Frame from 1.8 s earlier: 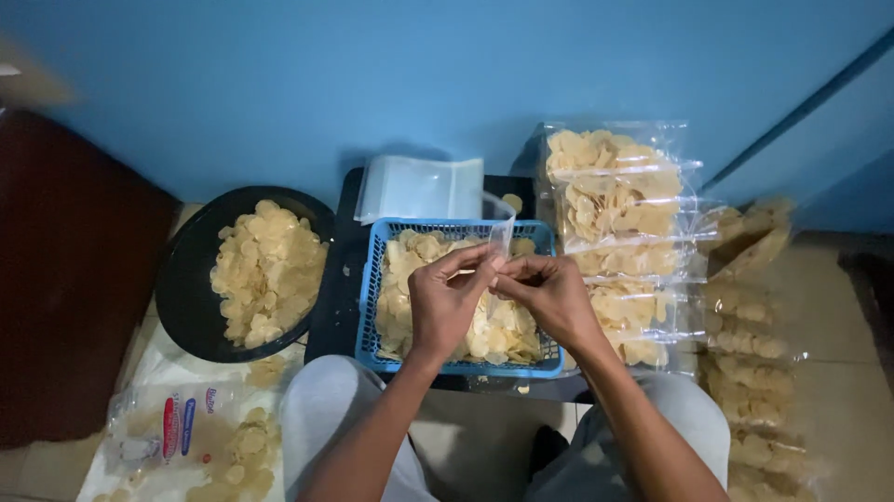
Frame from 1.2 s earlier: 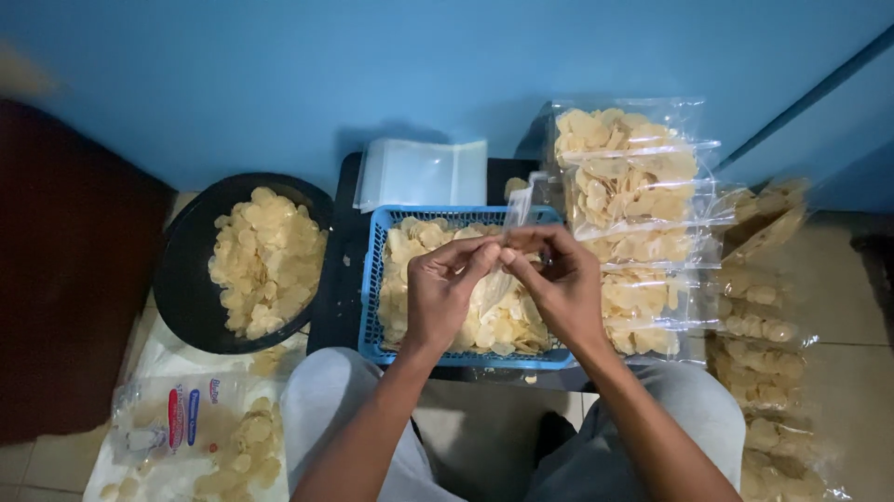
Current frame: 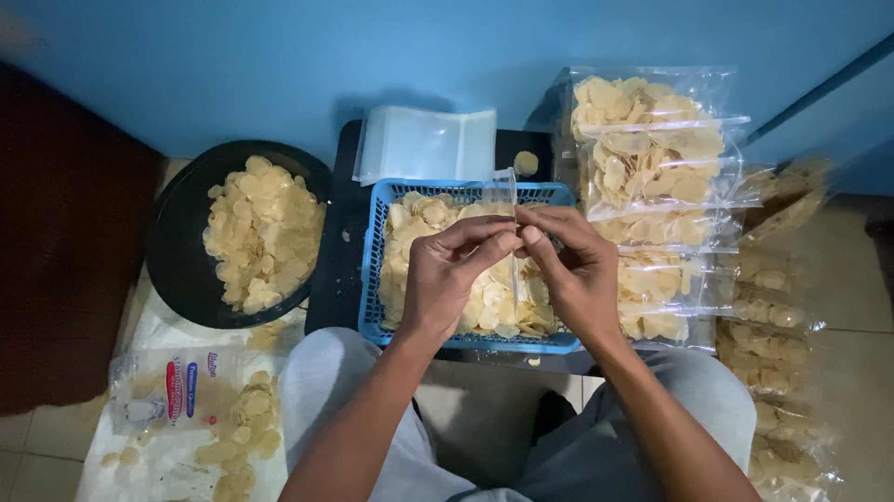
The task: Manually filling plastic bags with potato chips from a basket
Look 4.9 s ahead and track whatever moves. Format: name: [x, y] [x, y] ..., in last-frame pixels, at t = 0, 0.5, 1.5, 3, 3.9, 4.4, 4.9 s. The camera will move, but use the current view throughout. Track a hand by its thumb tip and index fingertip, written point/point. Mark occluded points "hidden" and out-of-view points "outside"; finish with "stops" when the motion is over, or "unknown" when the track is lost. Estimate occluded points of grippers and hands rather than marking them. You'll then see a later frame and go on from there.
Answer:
right hand: [529, 229]/[521, 205] [512, 248]/[518, 206] [522, 235]/[519, 209] [520, 233]/[514, 223] [515, 244]/[512, 223] [509, 255]/[511, 227] [522, 245]/[515, 222]

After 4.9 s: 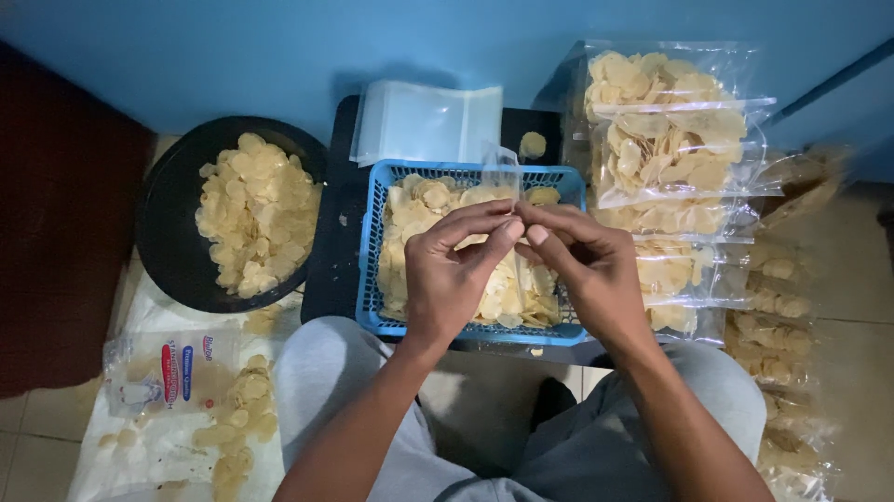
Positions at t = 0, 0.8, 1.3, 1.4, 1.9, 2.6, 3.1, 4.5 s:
clear plastic bag: [507, 218] [524, 208] [503, 203] [499, 196] [497, 192] [479, 181] [502, 196] [534, 263]
left hand: [519, 225]/[517, 217] [526, 228]/[512, 212] [502, 219]/[497, 216] [507, 220]/[501, 218] [513, 226]/[507, 221] [495, 211]/[498, 218] [567, 251]/[565, 254] [482, 186]/[468, 188]
right hand: [531, 230]/[524, 206] [529, 232]/[540, 182] [522, 230]/[519, 197] [519, 238]/[517, 207] [533, 223]/[535, 200] [527, 228]/[520, 208] [551, 196]/[510, 160] [487, 249]/[502, 174]

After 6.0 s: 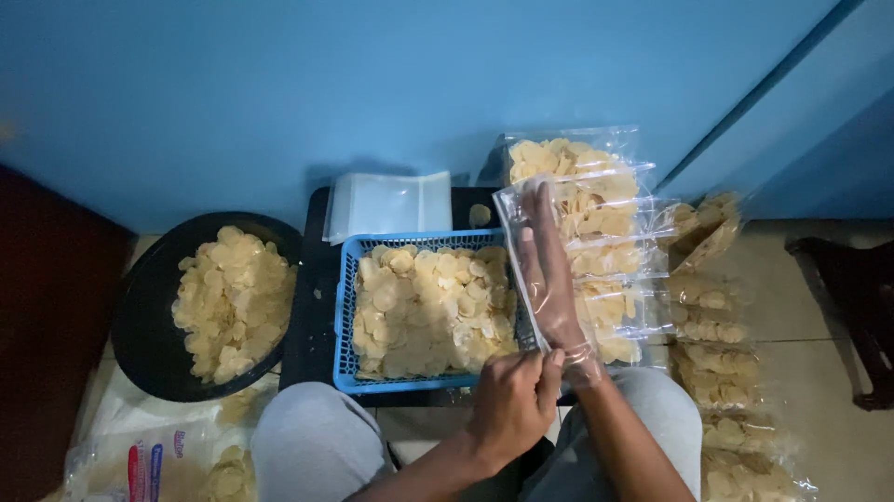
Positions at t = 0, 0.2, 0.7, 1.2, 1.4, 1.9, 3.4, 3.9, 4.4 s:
clear plastic bag: [545, 272] [541, 277] [520, 288] [527, 286] [531, 288] [523, 283] [501, 275] [509, 276] [520, 242]
left hand: [559, 360]/[548, 379] [566, 370]/[553, 390] [419, 254]/[420, 242] [432, 266]/[436, 269] [426, 264]/[432, 283] [426, 263]/[438, 288] [414, 260]/[429, 289] [418, 263]/[432, 287] [557, 345]/[512, 325]
right hand: [524, 235]/[539, 186] [518, 249]/[534, 188] [534, 235]/[464, 232] [534, 239]/[466, 235] [537, 236]/[472, 232] [551, 238]/[474, 225] [525, 231]/[479, 203] [508, 247]/[463, 222] [524, 226]/[515, 186]

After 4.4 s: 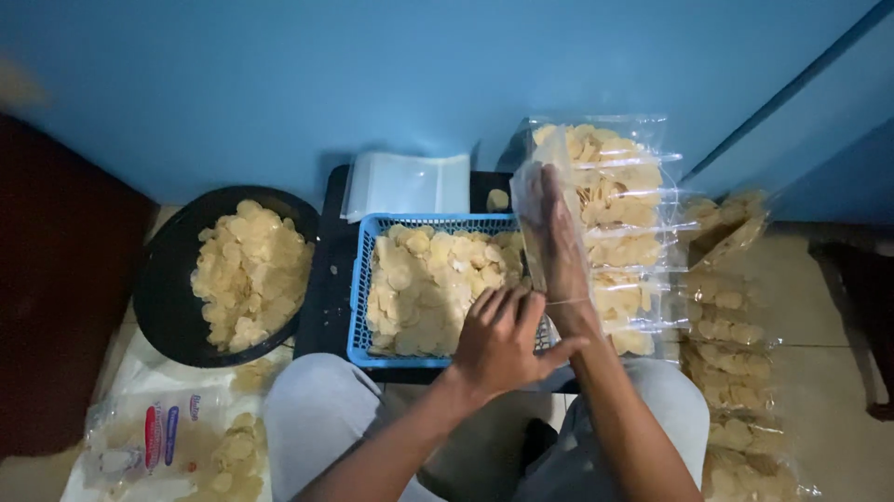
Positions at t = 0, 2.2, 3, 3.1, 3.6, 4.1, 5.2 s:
clear plastic bag: [550, 223] [506, 264] [426, 257] [427, 245] [466, 249] [387, 193] [358, 201]
left hand: [582, 331]/[536, 309] [478, 238]/[448, 218] [363, 186]/[359, 213] [400, 196]/[324, 205] [496, 258]/[489, 195] [437, 222]/[351, 158] [421, 221]/[329, 177]
right hand: [557, 207]/[548, 164] [497, 212]/[462, 185] [472, 281]/[460, 256] [477, 259]/[466, 239] [488, 246]/[474, 220] [522, 241]/[518, 229] [424, 312]/[425, 241]

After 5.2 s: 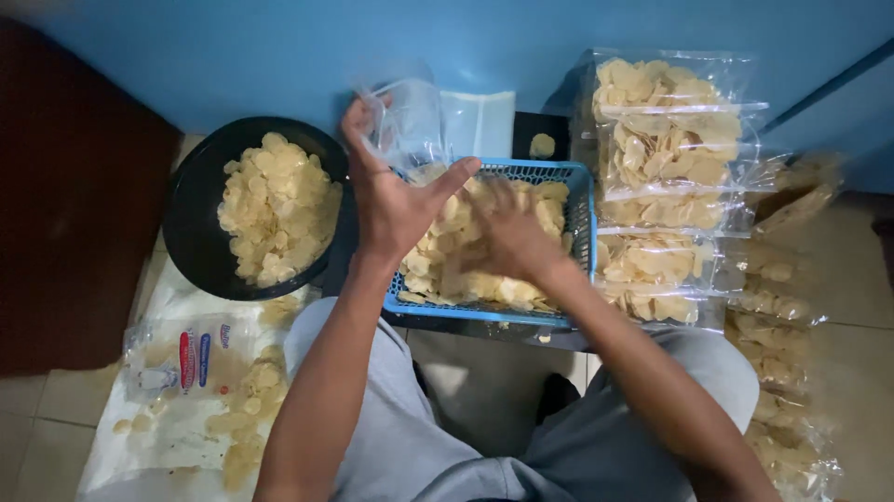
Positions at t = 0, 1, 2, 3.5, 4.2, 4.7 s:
clear plastic bag: [408, 134] [463, 186] [443, 184] [479, 171] [468, 175] [484, 186]
small handful of potato chips: hidden hidden hidden hidden [516, 210] [551, 136]
left hand: [475, 163]/[378, 102] [510, 216]/[432, 128] [479, 212]/[415, 136] [507, 215]/[444, 126] [496, 216]/[437, 133] [513, 226]/[456, 133]
right hand: [457, 265]/[464, 190] [511, 246]/[507, 189] [543, 213]/[554, 212] [576, 144]/[567, 132] [523, 224]/[517, 215] [549, 140]/[567, 132]

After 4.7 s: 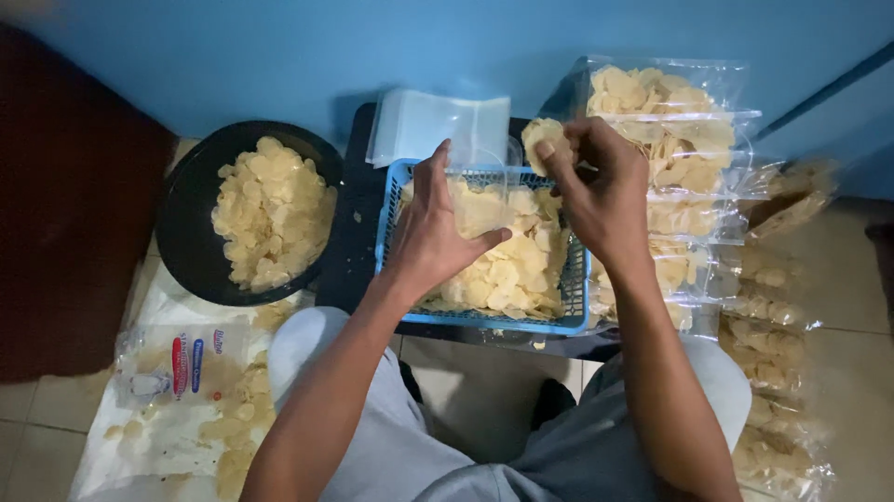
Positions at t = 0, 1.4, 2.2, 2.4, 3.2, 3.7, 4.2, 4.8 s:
clear plastic bag: [476, 192] [470, 183] [478, 188] [487, 195] [477, 193] [465, 184] [462, 187] [501, 203]
small handful of potato chips: hidden [510, 226] [549, 142] [520, 163] hidden hidden hidden hidden
small handful of potato chips: hidden hidden hidden hidden hidden hidden [528, 235] [551, 174]
left hand: [505, 232]/[448, 140] [499, 227]/[438, 140] [503, 228]/[445, 140] [516, 236]/[462, 138] [515, 236]/[448, 135] [495, 214]/[433, 133] [491, 219]/[431, 140] [529, 243]/[477, 151]
right hand: [539, 148]/[558, 140] [509, 229]/[508, 227] [562, 136]/[559, 126] [521, 171]/[527, 141] [508, 195]/[498, 200] [556, 221]/[550, 213] [534, 241]/[534, 239] [544, 181]/[557, 193]

